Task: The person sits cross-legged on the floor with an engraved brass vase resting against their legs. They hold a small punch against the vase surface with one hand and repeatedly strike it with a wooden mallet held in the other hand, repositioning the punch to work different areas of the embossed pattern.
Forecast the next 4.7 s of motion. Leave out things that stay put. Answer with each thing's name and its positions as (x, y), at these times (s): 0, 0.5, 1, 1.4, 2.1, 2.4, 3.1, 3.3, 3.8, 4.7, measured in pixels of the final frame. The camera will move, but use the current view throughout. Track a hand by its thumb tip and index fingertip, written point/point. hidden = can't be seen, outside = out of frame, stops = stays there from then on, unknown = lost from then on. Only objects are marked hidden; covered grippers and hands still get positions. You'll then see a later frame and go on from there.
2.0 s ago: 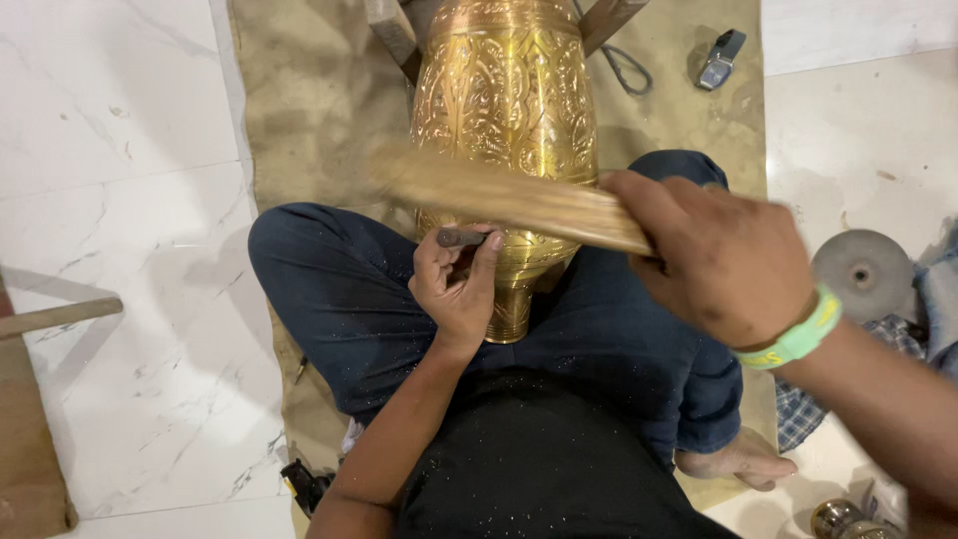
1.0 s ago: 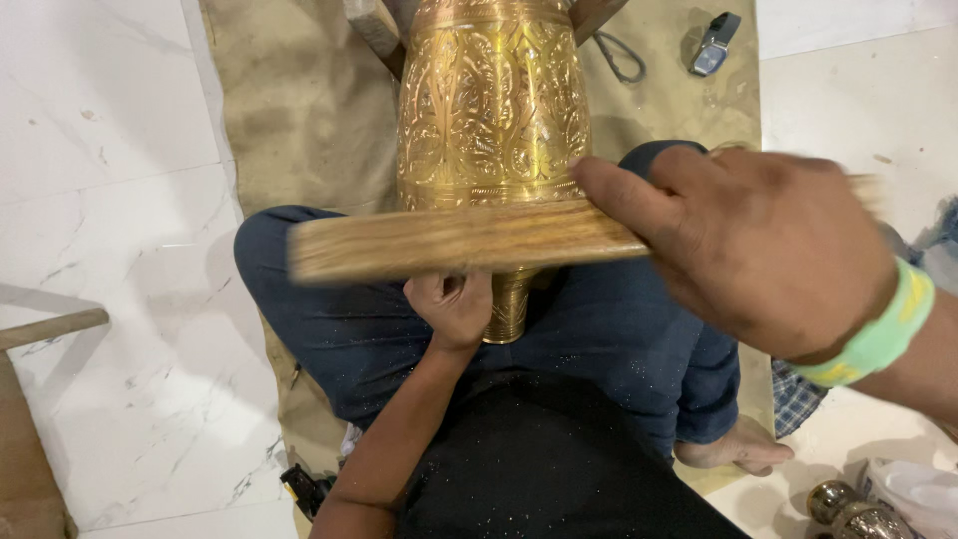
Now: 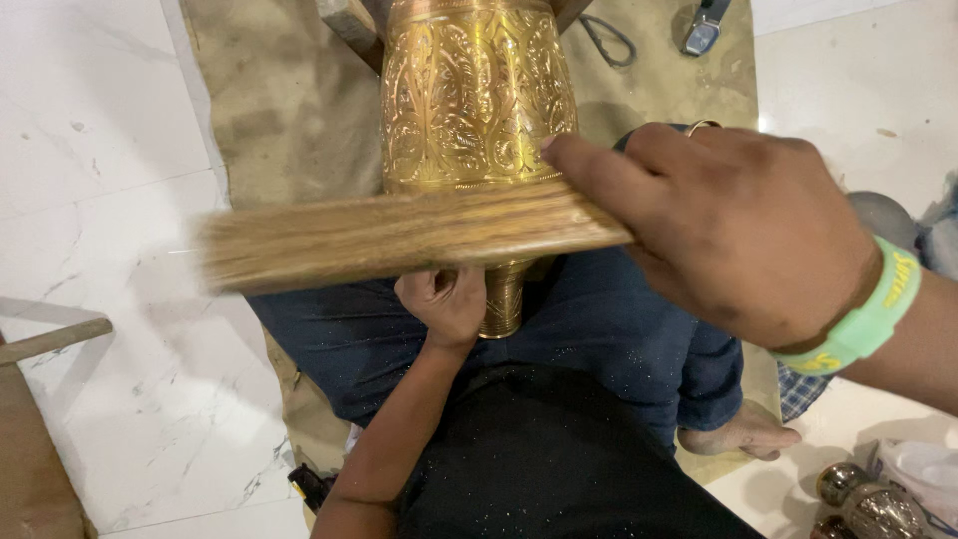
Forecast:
wooden mallet stick: (524, 220) (635, 214) (567, 219) (579, 230) (587, 223) (570, 207) (601, 208) (590, 220) (639, 206) (752, 202)
small metal punch: (445, 279) (452, 260) (437, 283) (436, 288) (440, 282) (449, 262) (448, 260) (446, 280) (473, 232) (558, 219)
left hand: (475, 243)/(460, 234) (486, 246)/(467, 238) (473, 246)/(454, 249) (465, 251)/(455, 240) (476, 246)/(459, 237) (480, 244)/(456, 234) (481, 242)/(460, 226) (482, 249)/(460, 234) (492, 243)/(479, 228) (539, 235)/(584, 207)
right hand: (637, 221)/(579, 147) (656, 209)/(594, 149) (618, 196)/(545, 146) (630, 212)/(559, 170) (627, 206)/(566, 160) (636, 201)/(564, 144) (652, 204)/(583, 147) (640, 202)/(592, 156) (689, 217)/(649, 164) (640, 293)/(691, 260)

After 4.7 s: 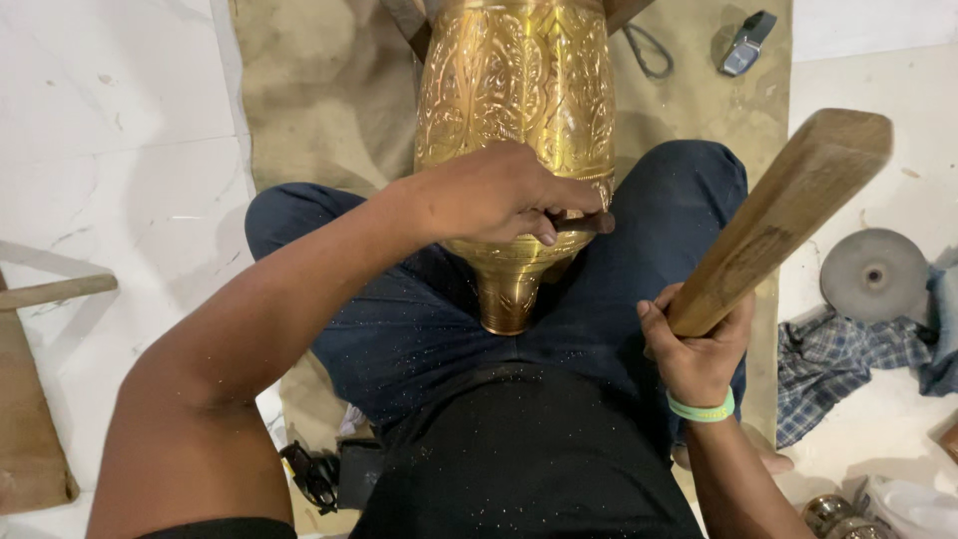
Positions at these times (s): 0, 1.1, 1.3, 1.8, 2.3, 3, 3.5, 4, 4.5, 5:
wooden mallet stick: (771, 228) (643, 223) (638, 229) (639, 225) (782, 209) (736, 266) (674, 210) (806, 188) (736, 249) (698, 244)
left hand: (559, 237)/(608, 214) (557, 245)/(594, 216) (552, 243)/(577, 221) (556, 244)/(578, 215) (558, 242)/(598, 203) (558, 233)/(601, 195) (556, 239)/(594, 196) (554, 235)/(591, 188) stops
right hand: (649, 307)/(704, 279) (649, 299)/(681, 251) (655, 308)/(680, 247) (663, 303)/(683, 242) (664, 299)/(718, 235) (674, 286)/(693, 278) (668, 297)/(708, 232) (682, 275)/(730, 238) (678, 282)/(701, 279) (676, 280)/(698, 222)

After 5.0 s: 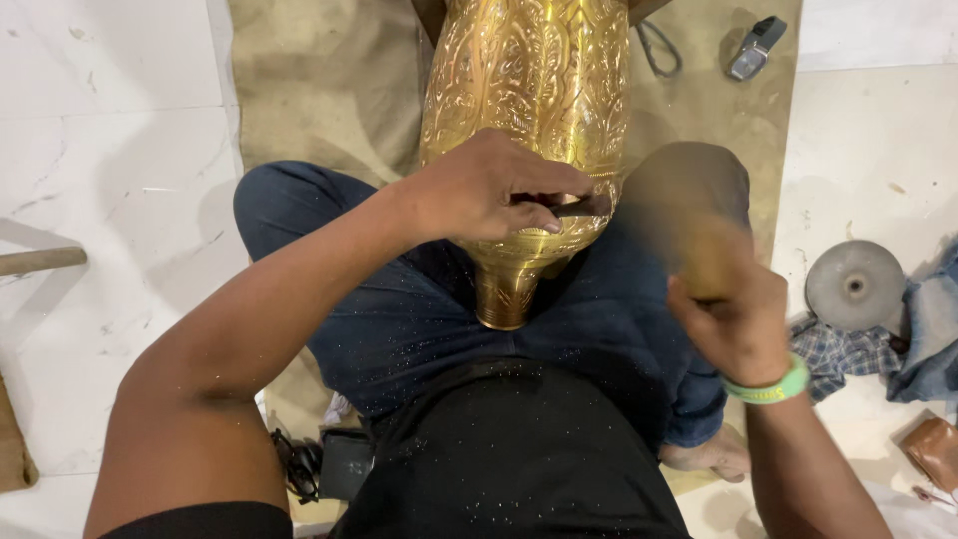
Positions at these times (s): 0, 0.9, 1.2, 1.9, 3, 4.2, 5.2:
wooden mallet stick: (696, 247) (835, 155) (652, 199) (643, 194) (664, 157) (626, 154) (550, 145)
small metal punch: (578, 207) (577, 205) (569, 202) (567, 204) (490, 195) (505, 202) (496, 200)
left hand: (562, 229)/(597, 187) (560, 225)/(590, 184) (558, 222)/(588, 186) (562, 226)/(579, 191) (517, 207)/(487, 184) (526, 209)/(511, 201) (519, 212)/(498, 189)
right hand: (672, 281)/(698, 226) (700, 261)/(765, 193) (691, 281)/(704, 209) (694, 276)/(700, 204) (686, 222)/(723, 162) (713, 163)/(671, 93) (633, 143)/(594, 88)

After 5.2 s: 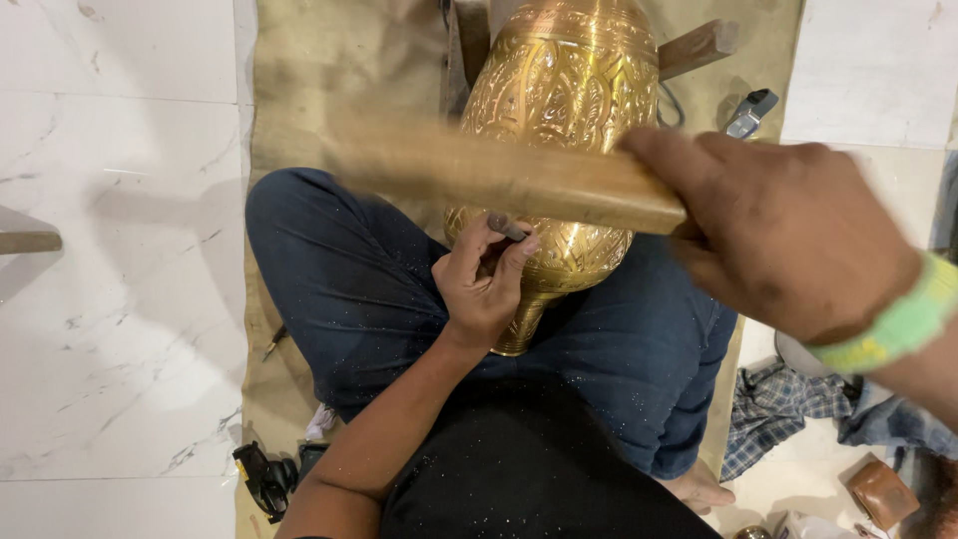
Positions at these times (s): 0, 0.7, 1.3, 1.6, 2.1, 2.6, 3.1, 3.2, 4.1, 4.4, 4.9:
wooden mallet stick: (576, 186) (648, 203) (585, 197) (647, 208) (648, 199) (554, 210) (676, 155) (734, 155) (673, 173) (629, 250) (630, 216)
small metal punch: (507, 228) (512, 234) (510, 237) (510, 237) (505, 235) (492, 256) (525, 220) (548, 214) (534, 215) (529, 239) (473, 202)
left hand: (528, 241)/(510, 218) (532, 243)/(520, 230) (529, 241)/(512, 221) (529, 243)/(514, 231) (527, 243)/(515, 232) (522, 247)/(506, 224) (545, 236)/(530, 194) (551, 244)/(553, 201) (535, 242)/(540, 211) (519, 240)/(547, 220) (495, 221)/(479, 205)
right hand: (656, 193)/(623, 139) (716, 235)/(695, 179) (668, 209)/(626, 130) (714, 232)/(672, 162) (711, 217)/(668, 158) (652, 222)/(599, 134) (705, 247)/(745, 174) (681, 253)/(722, 206) (670, 260)/(704, 176) (678, 304)/(679, 241) (702, 294)/(715, 217)

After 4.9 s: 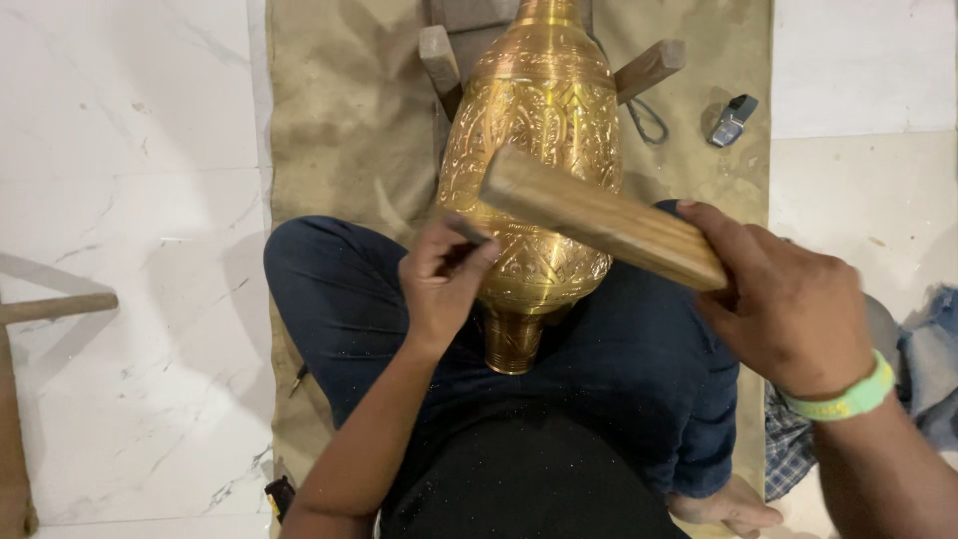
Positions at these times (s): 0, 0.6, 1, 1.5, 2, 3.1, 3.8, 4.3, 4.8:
wooden mallet stick: (621, 228) (587, 210) (679, 235) (681, 244) (663, 279) (761, 180) (672, 227) (676, 226) (635, 241)
small metal punch: (470, 231) (494, 251) (495, 270) (492, 280) (549, 261) (561, 238) (565, 239) (563, 239) (543, 245)
left hand: (492, 246)/(476, 233) (521, 258)/(494, 238) (528, 263)/(512, 250) (528, 264)/(514, 255) (545, 277)/(554, 244) (546, 256)/(569, 221) (544, 255)/(576, 227) (548, 259)/(570, 225) (554, 268)/(560, 235)
right hand: (705, 297)/(702, 220) (647, 265)/(652, 193) (705, 240)/(670, 181) (710, 277)/(668, 184) (710, 331)/(724, 261) (690, 289)/(725, 225) (682, 296)/(695, 230) (674, 293)/(693, 231) (692, 294)/(695, 219)

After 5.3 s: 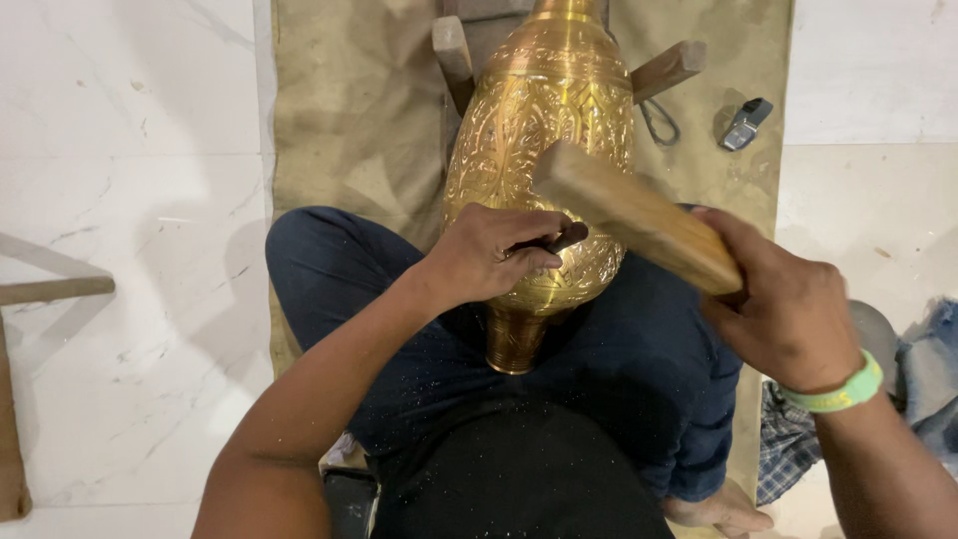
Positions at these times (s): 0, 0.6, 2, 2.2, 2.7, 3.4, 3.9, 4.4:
wooden mallet stick: (651, 225) (722, 178) (622, 177) (651, 141) (628, 208) (629, 197) (631, 138) (610, 195)
small metal punch: (561, 237) (562, 233) (534, 233) stops
left hand: (560, 267)/(568, 222) (561, 259)/(569, 218) (542, 259)/(535, 222) (541, 252)/(537, 216) (556, 253)/(547, 216) (558, 251)/(544, 214) (552, 247)/(544, 210) (553, 248)/(538, 217)
right hand: (699, 294)/(713, 216) (701, 276)/(719, 194) (692, 269)/(669, 193) (682, 262)/(688, 177) (721, 262)/(705, 177) (715, 261)/(689, 166) (732, 247)/(699, 167) (711, 249)/(673, 167)

